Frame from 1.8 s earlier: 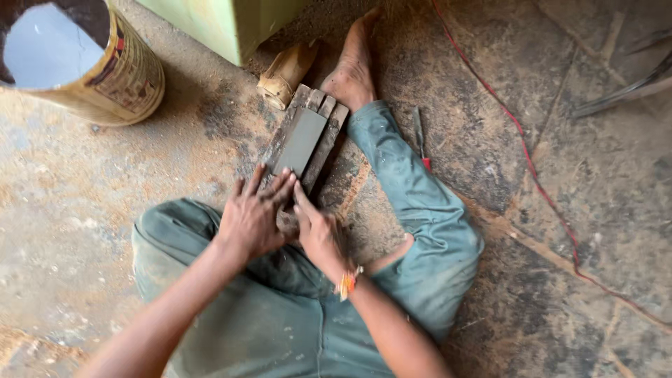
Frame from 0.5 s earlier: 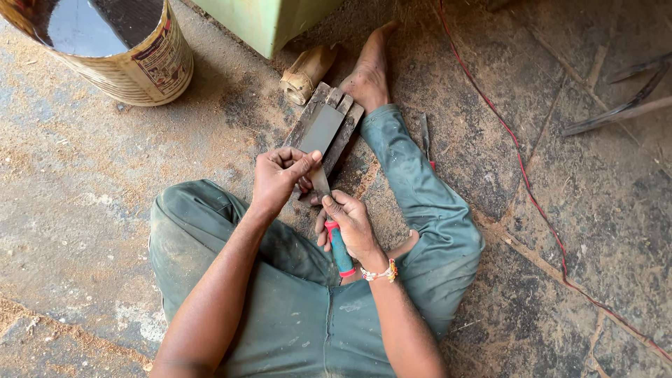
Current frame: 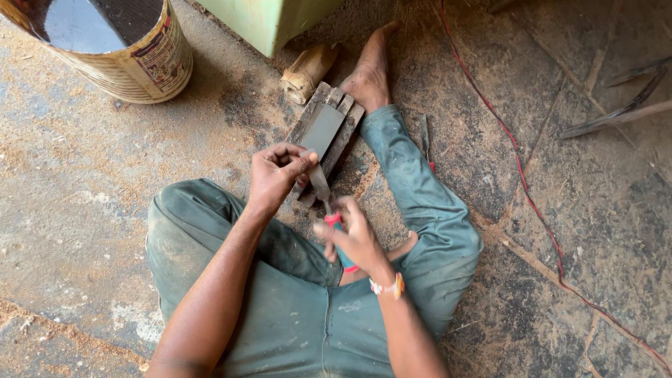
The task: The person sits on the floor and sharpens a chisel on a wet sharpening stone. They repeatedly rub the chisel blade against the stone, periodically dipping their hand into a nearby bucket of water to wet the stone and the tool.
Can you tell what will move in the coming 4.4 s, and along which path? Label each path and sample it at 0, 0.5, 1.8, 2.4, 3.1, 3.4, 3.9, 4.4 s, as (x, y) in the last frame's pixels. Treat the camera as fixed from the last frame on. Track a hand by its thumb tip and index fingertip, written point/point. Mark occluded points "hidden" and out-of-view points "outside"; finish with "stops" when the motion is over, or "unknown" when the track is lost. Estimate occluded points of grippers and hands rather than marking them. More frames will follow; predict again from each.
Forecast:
chisel with teal and red handle: (331, 213) (331, 206) (338, 191) (334, 193) (369, 187) (377, 188) (367, 186) (356, 185)
gray rectangular sharpening stone: (320, 133) (320, 133) (320, 133) (320, 133) (317, 127) (328, 122) (324, 130) (315, 142)
left hand: (311, 156)/(309, 156) (307, 150)/(302, 139) (314, 144)/(314, 136) (312, 145)/(312, 137) (319, 126)/(300, 98) (342, 112)/(323, 76) (321, 153)/(294, 114) (311, 176)/(286, 147)
right hand: (320, 227)/(329, 210) (331, 239)/(342, 224) (338, 222)/(355, 207) (334, 225)/(350, 209) (359, 219)/(367, 214) (367, 218)/(371, 212) (359, 217)/(363, 213) (350, 216)/(357, 209)

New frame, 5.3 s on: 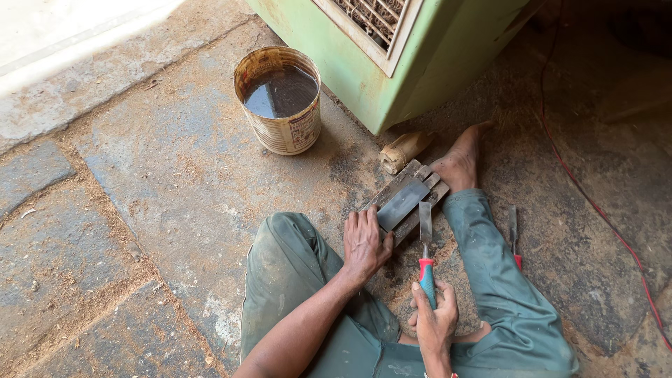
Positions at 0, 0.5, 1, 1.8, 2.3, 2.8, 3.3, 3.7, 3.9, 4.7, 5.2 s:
chisel with teal and red handle: (425, 257) (423, 257) (423, 257) (419, 255) (424, 253) (413, 254) (418, 251) (401, 279) (448, 227) (403, 277) (402, 271)
left hand: (389, 235)/(373, 206) (387, 238)/(377, 209) (388, 237)/(379, 214) (439, 259)/(431, 236) (453, 256)/(418, 257) (440, 254)/(413, 252) (443, 252)/(420, 252) (433, 275)/(405, 272) (477, 230)/(455, 233) (436, 272)/(410, 273) (434, 262)/(409, 265)
right hand: (416, 285)/(427, 282) (414, 285)/(426, 282) (414, 286)/(426, 281) (418, 285)/(431, 277) (424, 270)/(434, 270) (419, 270)/(427, 272) (419, 265)/(427, 271) (408, 290)/(417, 291) (450, 243)/(460, 244) (411, 294)/(421, 292) (405, 288)/(416, 285)

